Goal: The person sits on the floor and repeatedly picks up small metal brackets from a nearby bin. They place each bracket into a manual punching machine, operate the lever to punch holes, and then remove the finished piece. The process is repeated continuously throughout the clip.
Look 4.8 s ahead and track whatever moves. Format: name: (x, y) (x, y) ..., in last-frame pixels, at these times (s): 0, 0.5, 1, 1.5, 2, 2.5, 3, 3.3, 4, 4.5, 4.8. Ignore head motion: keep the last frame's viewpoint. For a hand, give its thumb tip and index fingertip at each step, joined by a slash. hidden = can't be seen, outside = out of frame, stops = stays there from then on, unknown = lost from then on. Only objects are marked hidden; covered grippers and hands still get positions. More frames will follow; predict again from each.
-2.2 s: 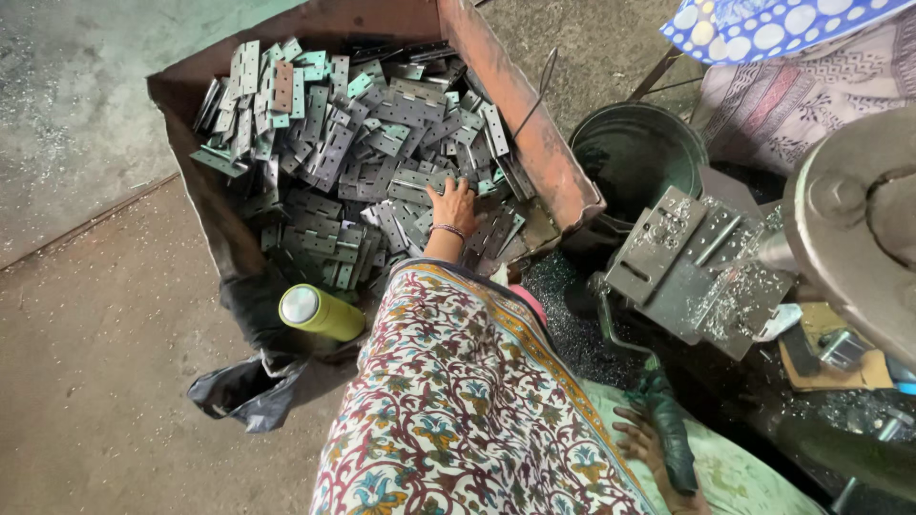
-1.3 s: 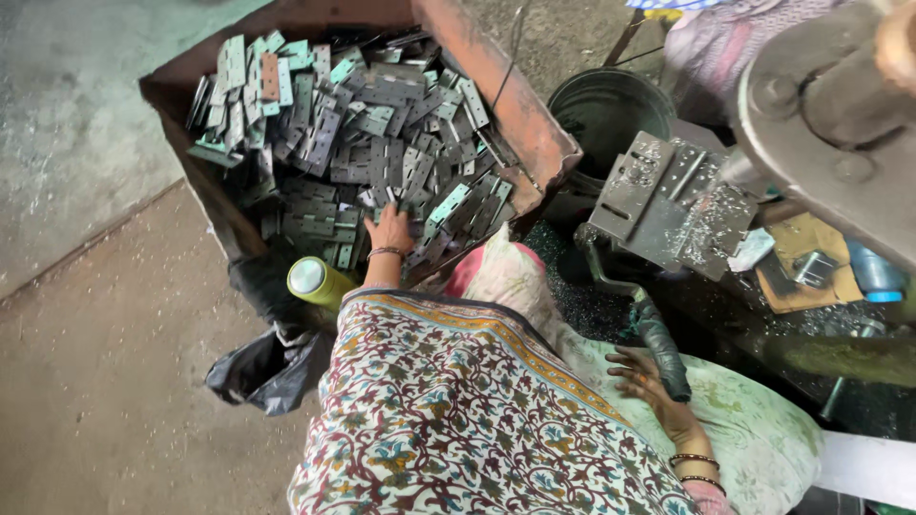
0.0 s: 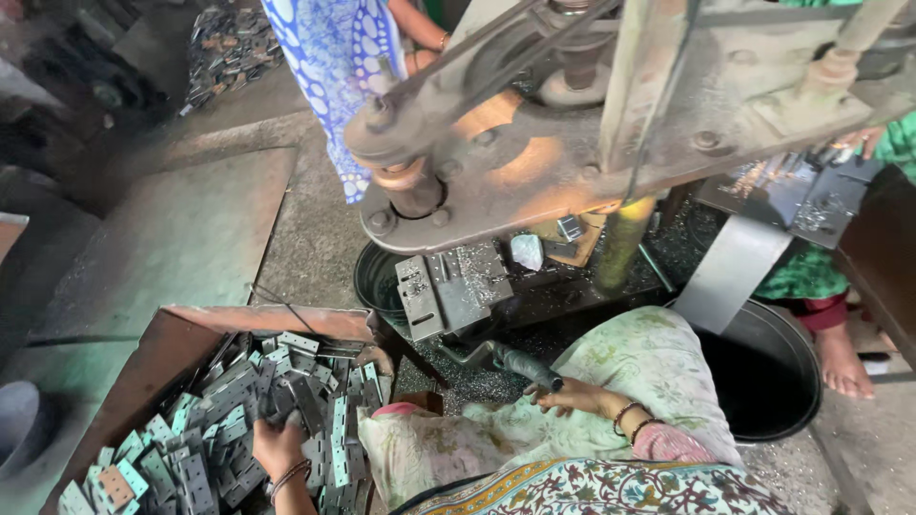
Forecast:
steel butt hinge: (291, 408) (373, 382) (396, 375) (378, 389) (392, 384) (425, 376) (443, 363) (468, 363) hidden hidden hidden
left hand: (298, 410)/(279, 408) (367, 388)/(353, 379) (380, 387)/(364, 362) (352, 400)/(345, 380) (379, 382)/(371, 368) (413, 393)/(406, 379) (439, 379)/(432, 361) (453, 371)/(450, 349) (443, 365)/(447, 340) (451, 373)/(451, 352) (449, 370)/(448, 352)
right hand: (542, 401)/(530, 391) (597, 385)/(587, 370) (757, 427)/(757, 406) (767, 448)/(768, 425) (775, 451)/(779, 430) outside outside outside outside outside outside

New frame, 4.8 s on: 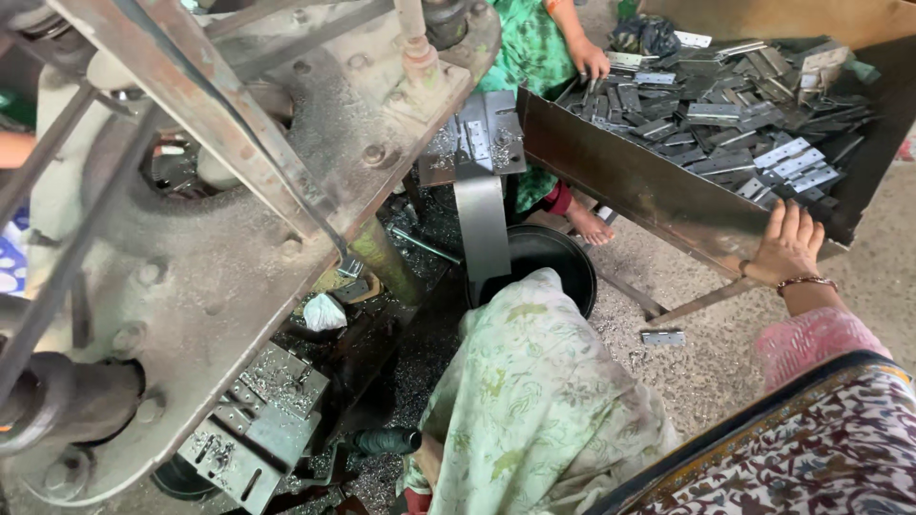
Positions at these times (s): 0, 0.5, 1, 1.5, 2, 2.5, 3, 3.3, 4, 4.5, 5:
steel butt hinge: hidden hidden outside outside (324, 512) (324, 510) outside outside (314, 496) outside outside
pale green floral cloth: (537, 401) (537, 401) (535, 401) (536, 386) (523, 390) (519, 392) (513, 419) (514, 420) (520, 389) (510, 387) (510, 377)
left hand: (337, 494)/(323, 478) (342, 490)/(327, 484) outside outside outside outside/(305, 506) outside outside outside/(299, 514) outside outside
right hand: (727, 261)/(783, 192) (738, 280)/(784, 226) (532, 288)/(517, 273) (498, 390)/(483, 383) (478, 390)/(470, 385) (486, 399)/(476, 384) (470, 360)/(469, 352) (470, 324)/(470, 320) (478, 461)/(439, 475) (431, 463)/(413, 466) (449, 465)/(429, 465)

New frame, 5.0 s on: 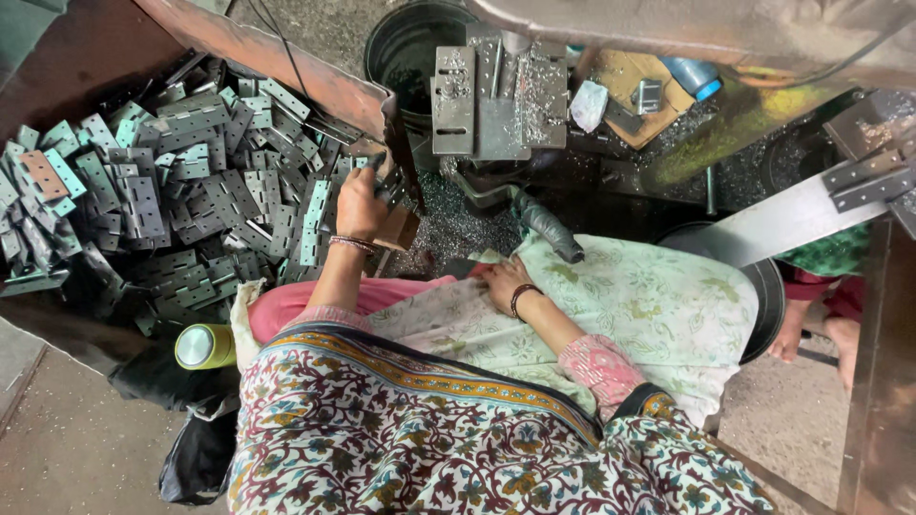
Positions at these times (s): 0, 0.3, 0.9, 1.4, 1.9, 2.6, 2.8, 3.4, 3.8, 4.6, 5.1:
steel butt hinge: (389, 182) (387, 174) (485, 126) (487, 136) (488, 104) stops
machine lever with dark wrapped handle: (547, 226) (547, 226) (529, 217) (521, 217) (521, 214) (519, 242) stops
pale green floral cloth: (587, 308) (590, 297) (618, 293) stops
left hand: (377, 193)/(374, 175) (384, 185)/(379, 166) (471, 141)/(467, 123) (498, 183)/(486, 169) (491, 144)/(484, 139) (492, 138)/(483, 139) (494, 140)/(485, 138) (494, 143)/(486, 142) (490, 145)/(480, 147) (481, 148)/(480, 140) (482, 140)/(481, 134)
right hand: (492, 289)/(480, 271) (489, 289)/(468, 270) (533, 237)/(533, 204) (527, 242)/(538, 201) (522, 240)/(542, 214) (522, 256)/(536, 237) (526, 250)/(541, 236) (525, 252)/(540, 242) stops

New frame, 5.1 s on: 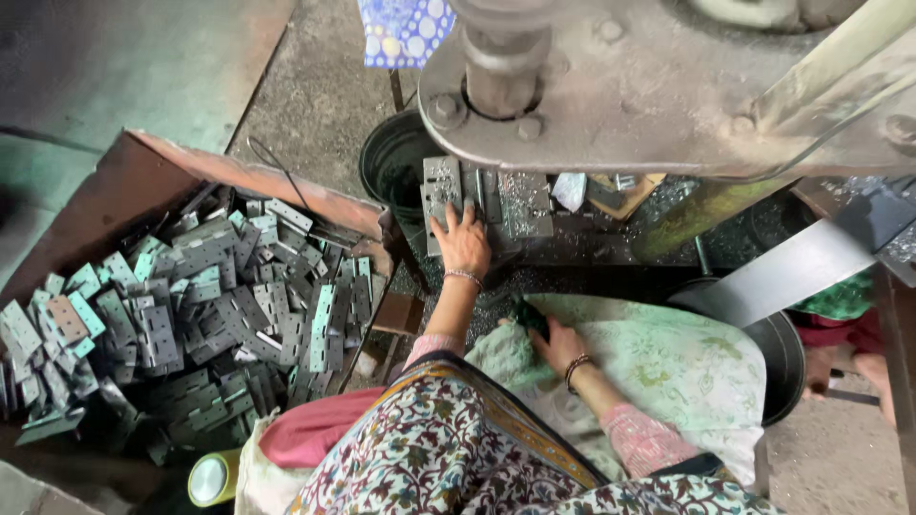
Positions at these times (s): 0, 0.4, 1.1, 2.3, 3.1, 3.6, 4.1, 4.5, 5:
steel butt hinge: (479, 197) (478, 191) (481, 195) (470, 190) (463, 185) (459, 233) (461, 237) (493, 238) (483, 226)
left hand: (477, 232)/(476, 225) (477, 230)/(476, 224) (480, 234)/(479, 226) (470, 201)/(469, 199) (465, 208)/(464, 201) (461, 275)/(463, 263) (451, 250)/(439, 245) (458, 259)/(459, 247) (477, 256)/(465, 235)
right hand: (532, 331)/(548, 324) (530, 330)/(546, 319) (532, 330)/(546, 320) (528, 331)/(542, 329) (526, 329)/(538, 322) (522, 328)/(538, 321) (521, 319)/(534, 305) (522, 254)/(526, 243) (500, 258)/(491, 241)

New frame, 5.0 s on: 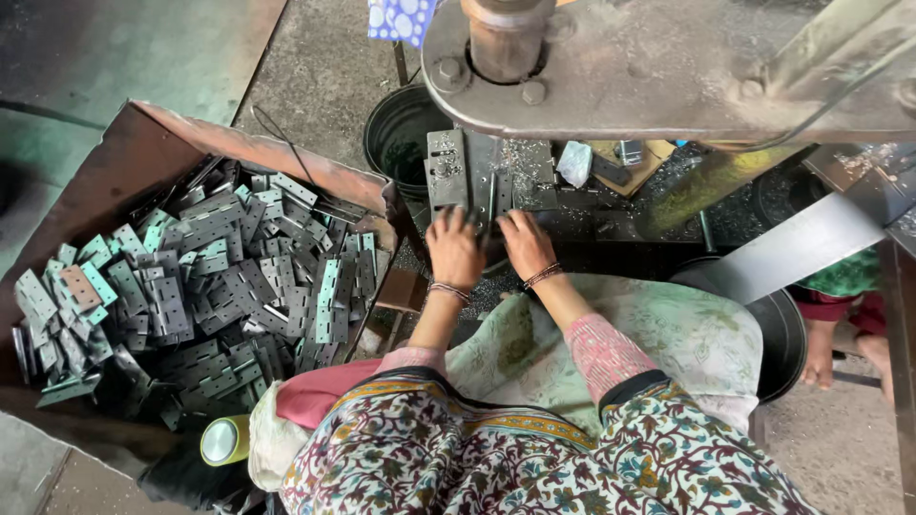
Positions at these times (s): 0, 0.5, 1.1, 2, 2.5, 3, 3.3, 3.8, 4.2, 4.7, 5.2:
steel butt hinge: (491, 203) (480, 189) (484, 177) (487, 169) (485, 168) (485, 155) (482, 155) (481, 157) (472, 161) stops
left hand: (485, 232)/(473, 211) (482, 223)/(478, 218) (479, 218)/(477, 209) (484, 208)/(481, 202) (479, 203)/(478, 195) (482, 202)/(478, 196) (480, 197)/(476, 191) (482, 191)/(476, 186) (377, 241)/(363, 229) (331, 288)/(326, 285) (342, 281)/(322, 274)
right hand: (508, 235)/(499, 218) (530, 312)/(544, 288) (535, 308)/(548, 298) (539, 308)/(549, 299) (537, 307)/(547, 300) (537, 303)/(548, 295) (535, 303)/(548, 294) (536, 310)/(544, 302) (542, 317)/(550, 300) (539, 311)/(549, 291) (533, 308)/(544, 290)

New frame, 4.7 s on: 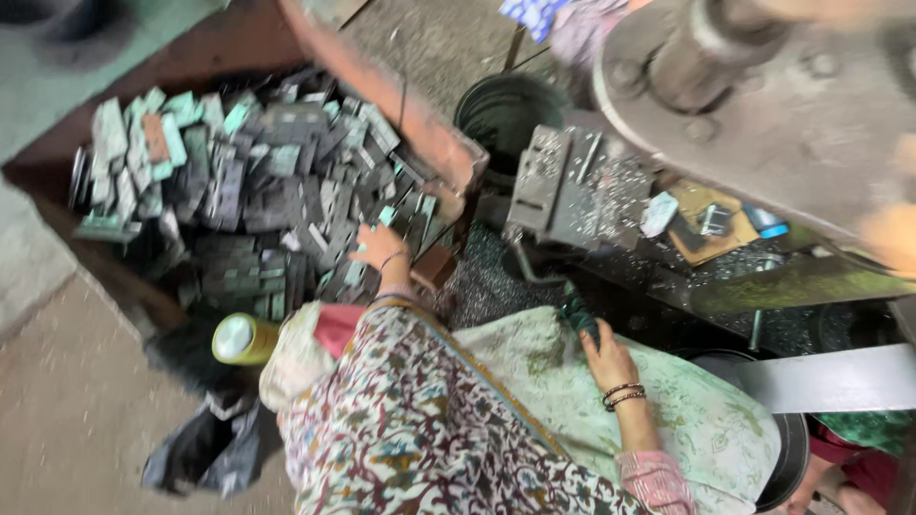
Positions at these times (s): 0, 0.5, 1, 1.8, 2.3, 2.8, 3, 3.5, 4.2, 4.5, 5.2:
steel butt hinge: hidden (384, 207) (406, 205) (579, 204) (578, 185) (582, 181) (583, 188) (583, 179) (586, 184) (585, 181) (587, 176)
left hand: (385, 232)/(381, 227) (399, 229)/(383, 215) (418, 209)/(391, 198) (573, 252)/(570, 244) (572, 230)/(568, 226) (576, 229)/(567, 222) (573, 224)/(562, 218) (570, 212)/(566, 203) (566, 214)/(563, 210) (563, 213)/(563, 205) (576, 206)/(567, 199)
right hand: (583, 336)/(597, 320) (578, 331)/(593, 317) (576, 333)/(593, 319) (582, 329)/(600, 318) (575, 330)/(595, 323) (571, 328)/(579, 325) stops

